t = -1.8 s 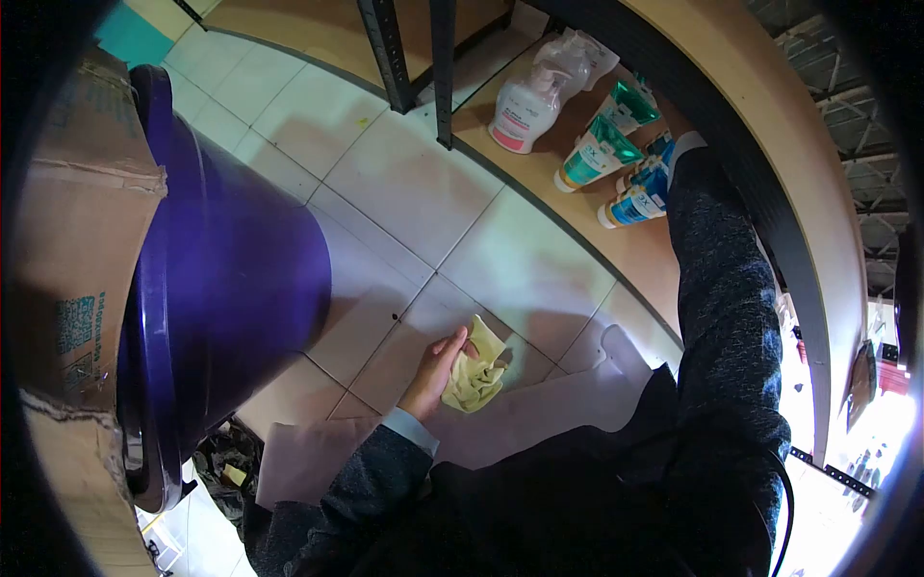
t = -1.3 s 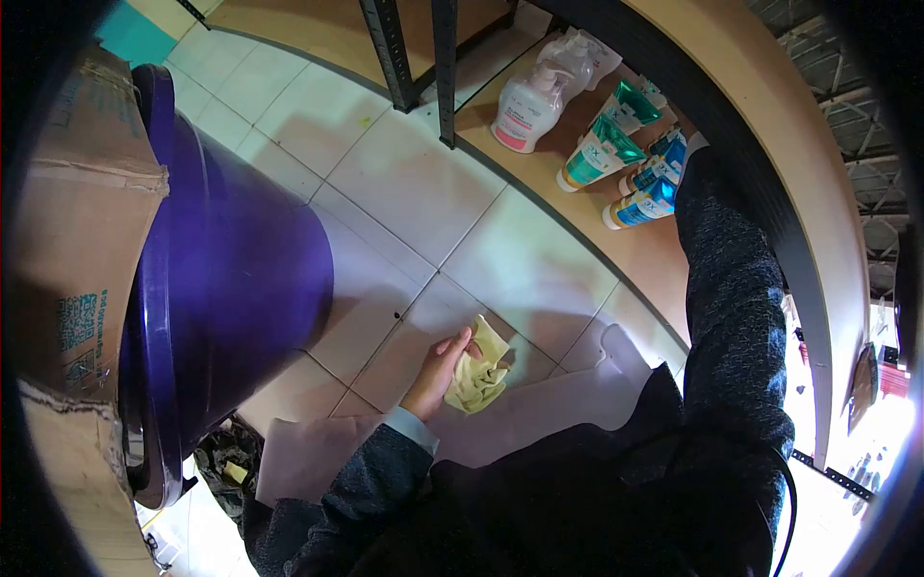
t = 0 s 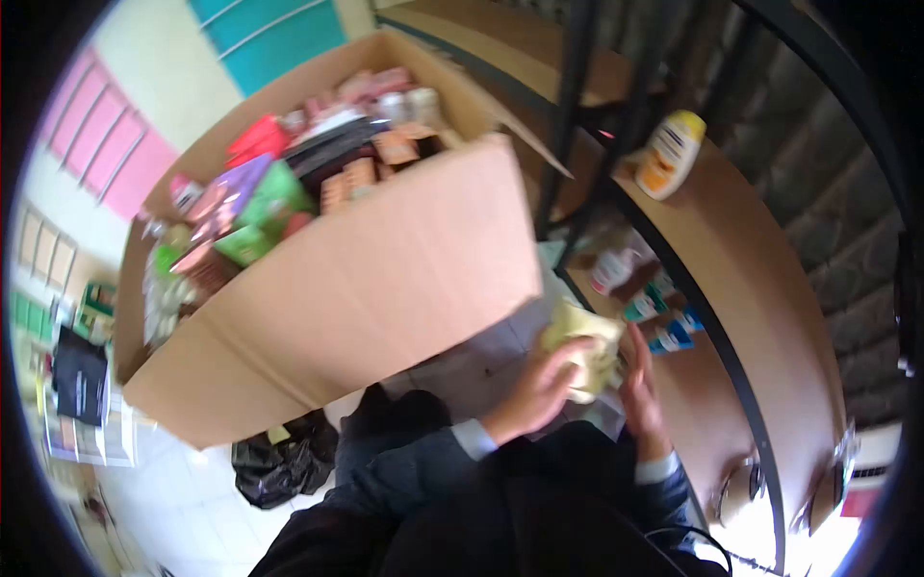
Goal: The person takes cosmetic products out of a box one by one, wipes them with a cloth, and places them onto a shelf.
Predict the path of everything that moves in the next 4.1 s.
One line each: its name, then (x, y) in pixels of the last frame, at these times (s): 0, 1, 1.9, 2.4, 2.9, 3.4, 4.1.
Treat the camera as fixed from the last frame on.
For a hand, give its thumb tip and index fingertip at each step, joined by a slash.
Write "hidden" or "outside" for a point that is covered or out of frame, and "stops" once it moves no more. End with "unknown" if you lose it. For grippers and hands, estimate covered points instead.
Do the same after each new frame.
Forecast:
yellow cloth: (585, 346) (676, 319) (676, 352) (589, 509) (630, 449) (688, 467) (780, 375)
green body serum tube with red cap: (280, 199) (175, 179) (504, 305) (498, 276) (564, 273) (662, 320) (811, 346)
left hand: (578, 373)/(586, 345) (76, 162)/(72, 147) (467, 302)/(542, 281) (456, 269)/(528, 247) (544, 268)/(585, 215) (688, 373)/(676, 322) (564, 366)/(546, 149)
right hand: (627, 363)/(627, 334) (713, 360)/(701, 284) (655, 360)/(667, 303) (573, 494)/(579, 461) (607, 453)/(628, 415) (662, 470)/(681, 442) (791, 361)/(795, 347)

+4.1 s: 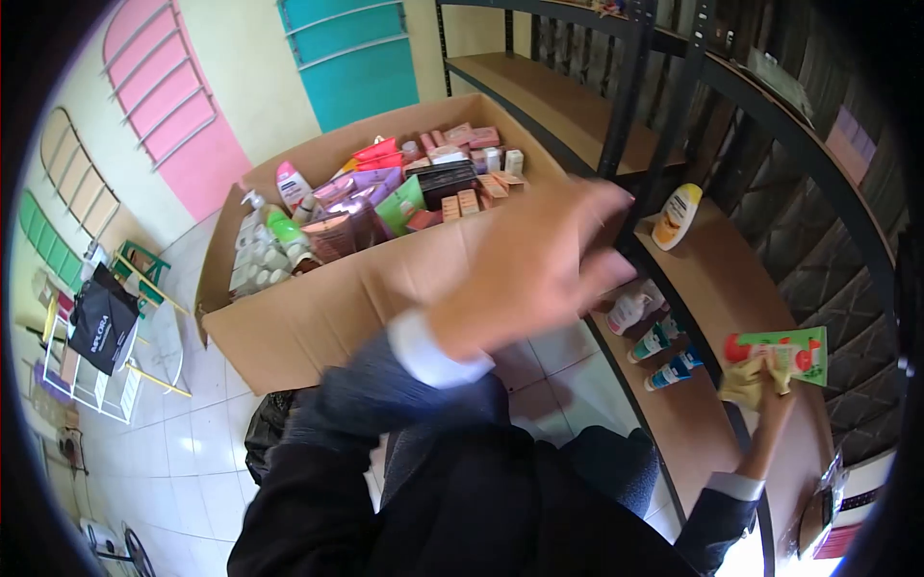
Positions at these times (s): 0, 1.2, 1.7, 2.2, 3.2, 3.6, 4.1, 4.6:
yellow cloth: (755, 378) (775, 402) (622, 381) (602, 338) (641, 450) (658, 452) (676, 425) (683, 450)
rose-gold tube with white cap: (336, 237) (365, 249) (616, 338) (580, 341) (615, 373) (664, 425) (681, 406) (683, 406)
left hand: (611, 271)/(610, 198) (266, 138)/(302, 99) (624, 332)/(593, 289) (577, 336)/(595, 338) (616, 388)/(620, 391) (621, 422)/(621, 404) (570, 390)/(572, 372) (527, 353)/(534, 323)
right hand: (763, 365)/(767, 357) (778, 405)/(791, 390) (594, 385)/(619, 360) (594, 373)/(604, 334) (660, 411)/(654, 413) (665, 427)/(668, 418) (681, 406)/(684, 401) (681, 425)/(684, 420)

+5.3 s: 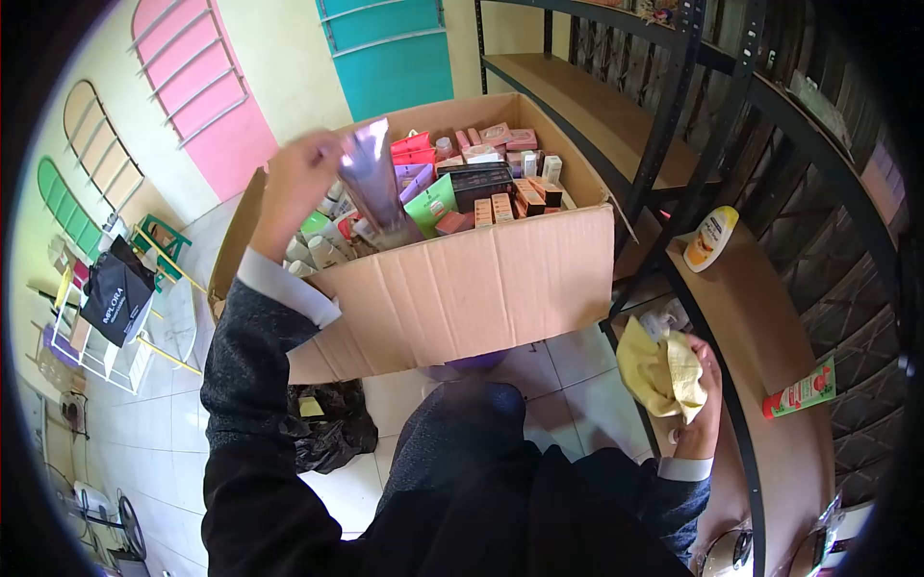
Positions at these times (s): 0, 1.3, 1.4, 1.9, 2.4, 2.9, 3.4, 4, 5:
yellow cloth: (661, 369) (635, 406) (666, 417) (644, 456) (670, 492) (699, 461) (690, 453) (702, 502) (713, 219)
rose-gold tube with white cap: (375, 182) (673, 309) (673, 333) (681, 348) (741, 448) (728, 427) (717, 405) (720, 416) (720, 416)
rose-gold tube with white cap: hidden (390, 193) (390, 193) (390, 193) (390, 193) (390, 193) (390, 193) (390, 193) (359, 118)
left hand: (347, 150)/(342, 152) (658, 285)/(660, 264) (645, 293)/(666, 288) (652, 314)/(669, 309) (686, 436)/(697, 405) (588, 410)/(593, 390) (568, 410)/(566, 384) (424, 225)/(430, 194) (350, 48)/(352, 56)
right hand: (703, 344)/(683, 336) (635, 406)/(673, 374) (662, 415)/(685, 381) (639, 458)/(652, 428) (678, 465)/(686, 454) (714, 437)/(717, 438) (708, 420)/(709, 420) (704, 492)/(703, 492) (766, 219)/(757, 185)

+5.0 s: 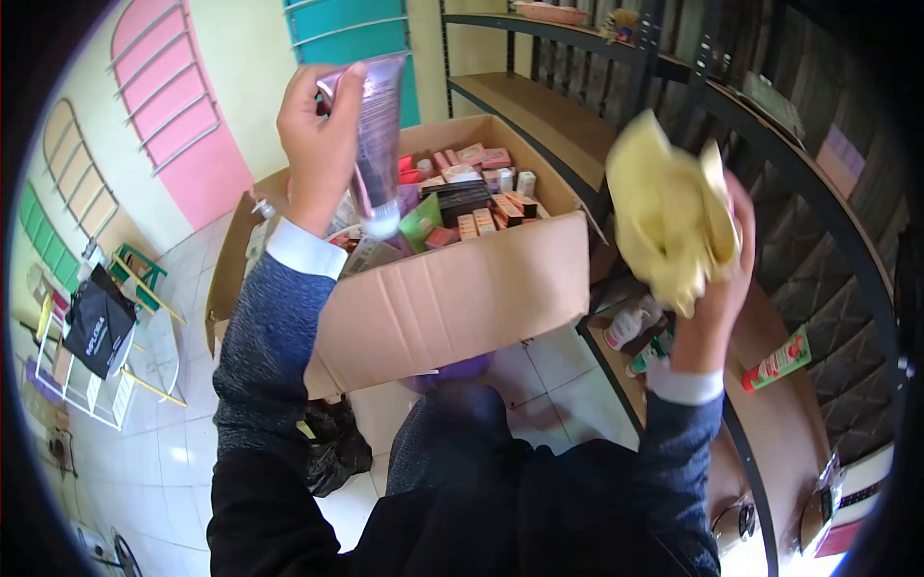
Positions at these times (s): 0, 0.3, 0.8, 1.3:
yellow cloth: (671, 213) (575, 183) (623, 379) (657, 410)
rose-gold tube with white cap: (371, 141) (544, 246) (620, 247) (613, 305)
left hand: (363, 78)/(362, 85) (554, 148)/(540, 151) (601, 161)/(601, 166) (617, 281)/(641, 286)
right hand: (716, 208)/(707, 182) (552, 206)/(574, 160) (626, 367)/(634, 312) (661, 393)/(677, 363)

